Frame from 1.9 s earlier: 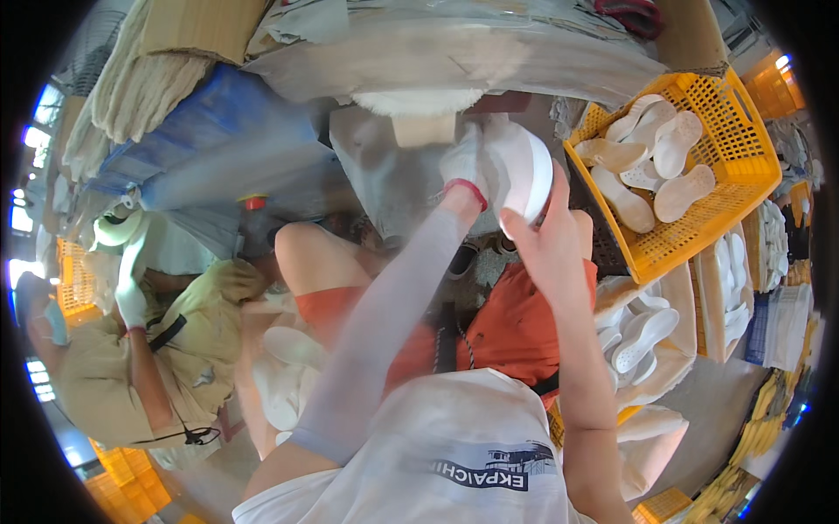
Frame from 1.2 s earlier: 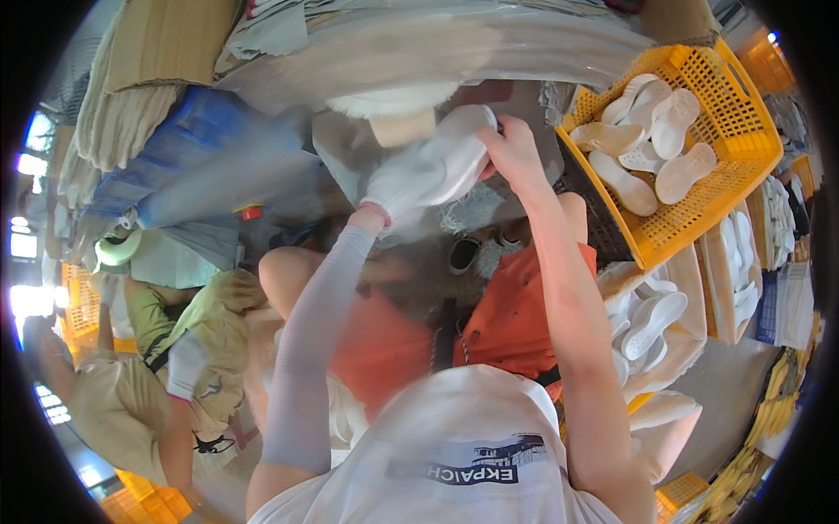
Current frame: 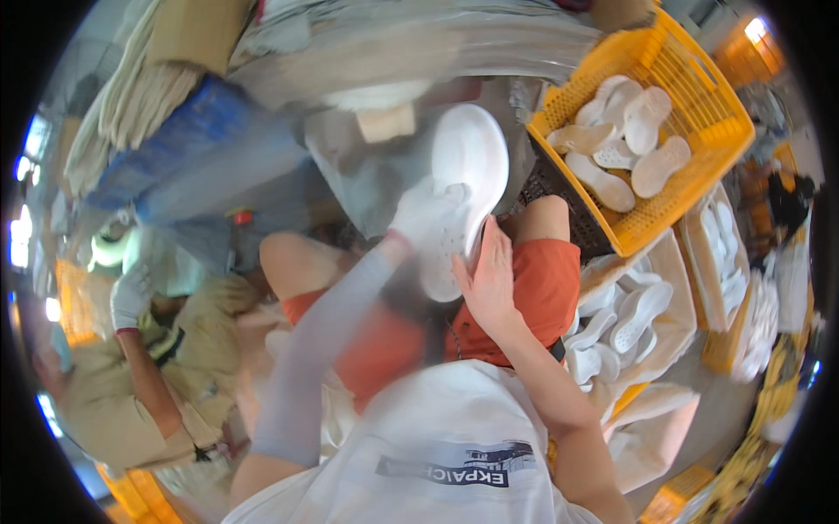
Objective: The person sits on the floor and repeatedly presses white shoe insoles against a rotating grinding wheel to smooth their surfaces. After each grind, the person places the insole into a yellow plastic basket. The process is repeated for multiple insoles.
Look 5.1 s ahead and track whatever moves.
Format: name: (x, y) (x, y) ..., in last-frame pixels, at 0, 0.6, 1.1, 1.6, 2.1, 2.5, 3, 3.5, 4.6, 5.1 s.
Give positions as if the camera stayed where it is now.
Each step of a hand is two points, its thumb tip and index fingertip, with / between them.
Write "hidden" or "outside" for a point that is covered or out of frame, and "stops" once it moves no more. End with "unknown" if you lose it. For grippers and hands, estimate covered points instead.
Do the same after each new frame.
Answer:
white shoe insole: (463, 196) (458, 180) (434, 165) (439, 165) (428, 179) (422, 168) (439, 229) (433, 182) (627, 372) (627, 372)
white shoe insole: (581, 138) (581, 138) (581, 138) (581, 138) (581, 138) (581, 138) (581, 138) (581, 138) (633, 206) (392, 198)
left hand: (455, 193)/(454, 189) (387, 151)/(427, 152) (391, 143)/(427, 148) (397, 145)/(416, 142) (403, 152)/(425, 149) (389, 139)/(410, 133) (388, 136)/(409, 127) (371, 138)/(388, 130) (605, 210)/(596, 181) (396, 182)/(395, 172)
right hand: (458, 256)/(495, 217) (401, 222)/(414, 199) (403, 184)/(420, 162) (418, 183)/(433, 171) (421, 212)/(422, 193) (423, 194)/(428, 181) (398, 187)/(401, 160) (426, 162)/(431, 151) (676, 149)/(677, 134) (427, 221)/(423, 192)

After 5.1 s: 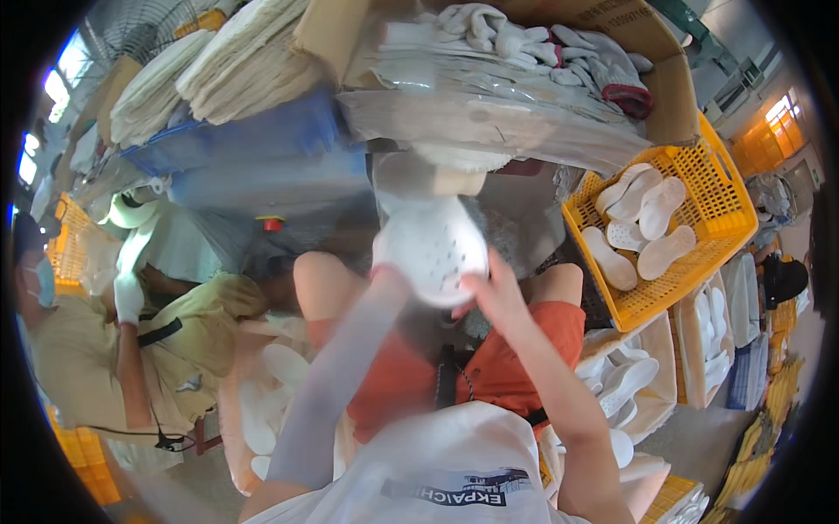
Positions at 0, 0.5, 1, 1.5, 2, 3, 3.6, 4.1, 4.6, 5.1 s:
white shoe insole: (433, 246) (519, 221) (483, 206) (513, 243) (484, 212) (478, 250) (481, 263) (494, 267) (478, 224) (479, 231)
left hand: (437, 232)/(436, 222) (497, 213)/(497, 200) (467, 207)/(446, 202) (494, 199)/(484, 194) (455, 204)/(447, 198) (479, 240)/(482, 232) (489, 244)/(484, 249) (495, 250)/(499, 247) (443, 201)/(440, 202) (438, 198)/(472, 209)
right hand: (470, 277)/(468, 249) (537, 257)/(569, 228) (512, 210)/(519, 198) (516, 230)/(540, 204) (515, 221)/(518, 197) (482, 258)/(501, 235) (481, 322)/(518, 276) (487, 314)/(525, 278) (452, 258)/(469, 250) (452, 267)/(472, 247)

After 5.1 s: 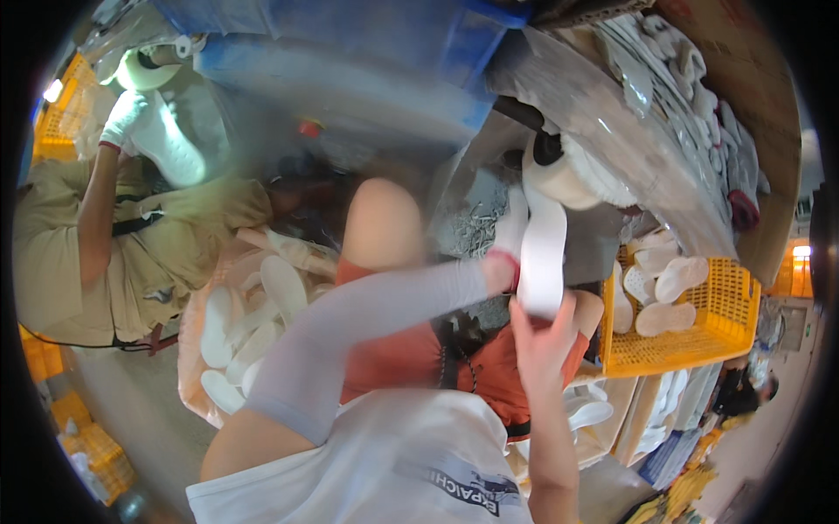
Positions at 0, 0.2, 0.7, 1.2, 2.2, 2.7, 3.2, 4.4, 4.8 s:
white shoe insole: (543, 236) (530, 210) (520, 232) (503, 247) (506, 282) (493, 286) (484, 267) (612, 422) (582, 405)
left hand: (513, 180)/(538, 205) (518, 166)/(519, 186) (501, 153)/(525, 175) (517, 175)/(536, 189) (511, 189)/(525, 192) (521, 217)/(529, 215) (496, 180)/(520, 189) (534, 288)/(525, 285) (455, 260)/(444, 262)
right hand: (520, 278)/(550, 266) (521, 237)/(541, 233) (522, 261)/(539, 240) (521, 310)/(543, 280) (532, 330)/(536, 299) (528, 337)/(535, 310) (524, 320)/(557, 284) (615, 423)/(626, 430) (608, 300)/(612, 298)

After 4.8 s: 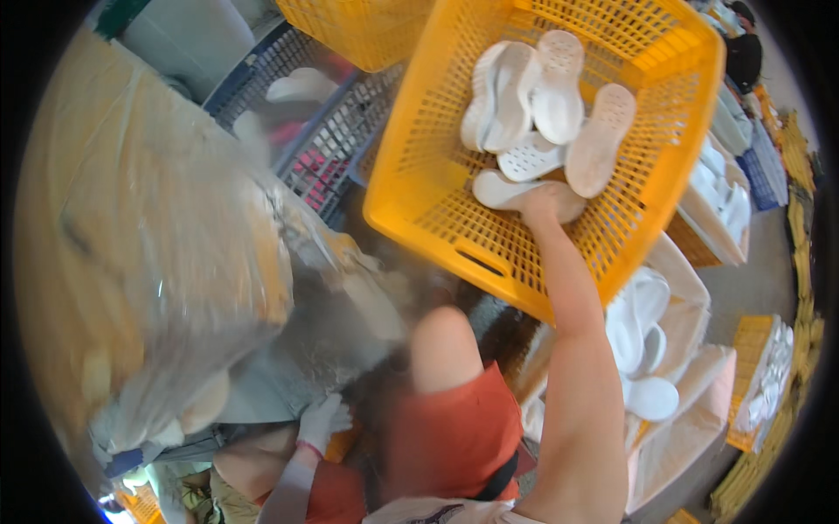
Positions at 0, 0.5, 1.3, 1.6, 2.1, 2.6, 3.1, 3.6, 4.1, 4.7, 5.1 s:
white shoe insole: (522, 195) (484, 315) (289, 330) (315, 399) (327, 374) (318, 345) (282, 349) (289, 403) (345, 429) (350, 423) (271, 411)
left hand: (335, 396)/(338, 398) (348, 372)/(390, 369) (292, 323)/(288, 306) (287, 360)/(285, 345) (265, 327)/(296, 311) (277, 311)/(290, 292) (263, 331)/(276, 324) (285, 391)/(279, 371) (318, 423)/(313, 392) (289, 407)/(309, 389) (237, 356)/(257, 350)
right hand: (526, 209)/(531, 199) (527, 306)/(521, 290) (288, 370)/(304, 310) (258, 352)/(276, 306) (342, 448)/(338, 409) (324, 426)/(314, 384) (282, 412)/(267, 369) (266, 357)/(276, 325) (369, 441)/(359, 406) (378, 427)/(367, 414) (269, 465)/(268, 448)

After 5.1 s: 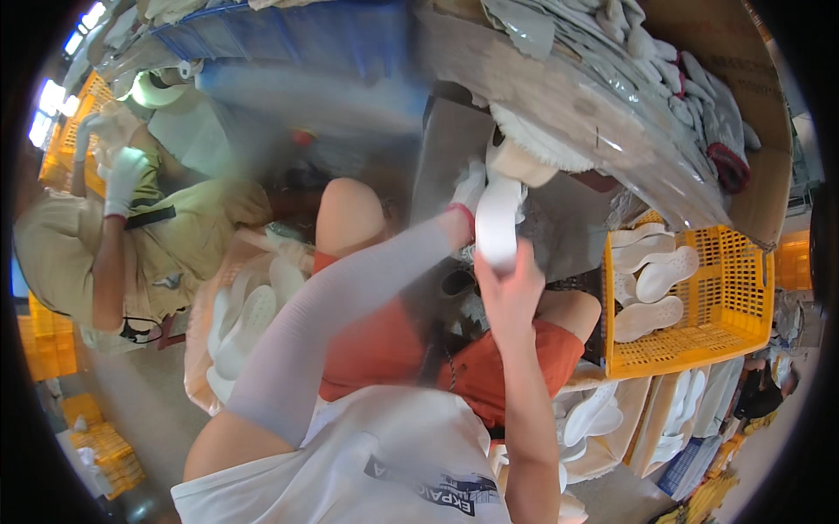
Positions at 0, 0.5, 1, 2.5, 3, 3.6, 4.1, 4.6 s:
white shoe insole: (498, 223) (501, 242) (550, 304) (529, 272) (517, 274) (517, 264) (551, 285) (493, 240)
left hand: (474, 159)/(514, 181) (493, 177)/(528, 203) (537, 267)/(536, 242) (534, 234)/(539, 220) (522, 246)/(527, 236) (525, 246)/(532, 240) (523, 259)/(535, 238) (484, 177)/(512, 215)
right hand: (479, 254)/(505, 244) (482, 282)/(507, 265) (593, 326)/(587, 315) (561, 287)/(576, 256) (508, 334)/(549, 307) (487, 322)/(534, 299) (560, 314)/(597, 291) (482, 283)/(504, 262)

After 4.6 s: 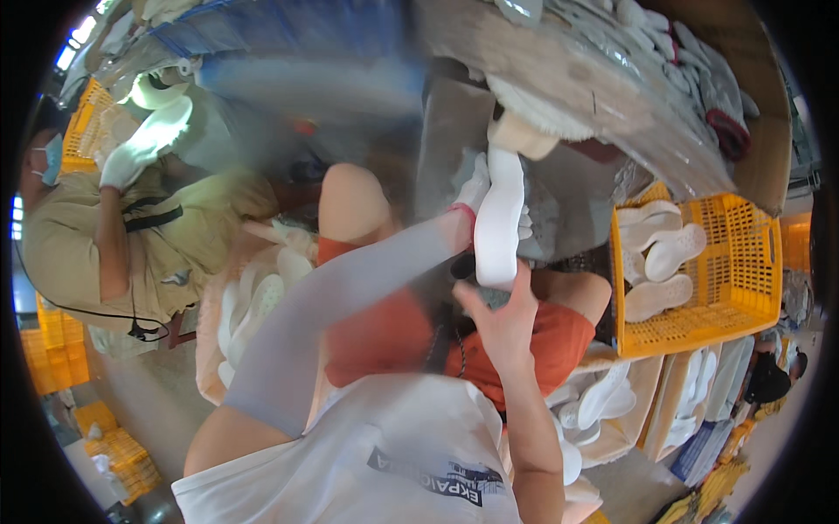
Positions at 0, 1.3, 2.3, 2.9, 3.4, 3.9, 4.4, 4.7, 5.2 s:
white shoe insole: (498, 216) (508, 193) (497, 248) (499, 192) (507, 220) (518, 239) (518, 217) (630, 404) (620, 398)
left hand: (487, 155)/(517, 192) (493, 133)/(518, 146) (501, 143)/(522, 154) (493, 128)/(517, 143) (463, 125)/(485, 131) (514, 182)/(541, 193) (522, 173)/(539, 203) (522, 228)/(518, 257) (466, 222)/(466, 250)
right hand: (489, 258)/(510, 237) (496, 222)/(514, 199) (492, 221)/(507, 191) (482, 211)/(510, 201) (509, 277)/(526, 243) (497, 309)/(512, 265) (521, 297)/(541, 264) (592, 426)/(609, 425) (661, 281)/(663, 290)

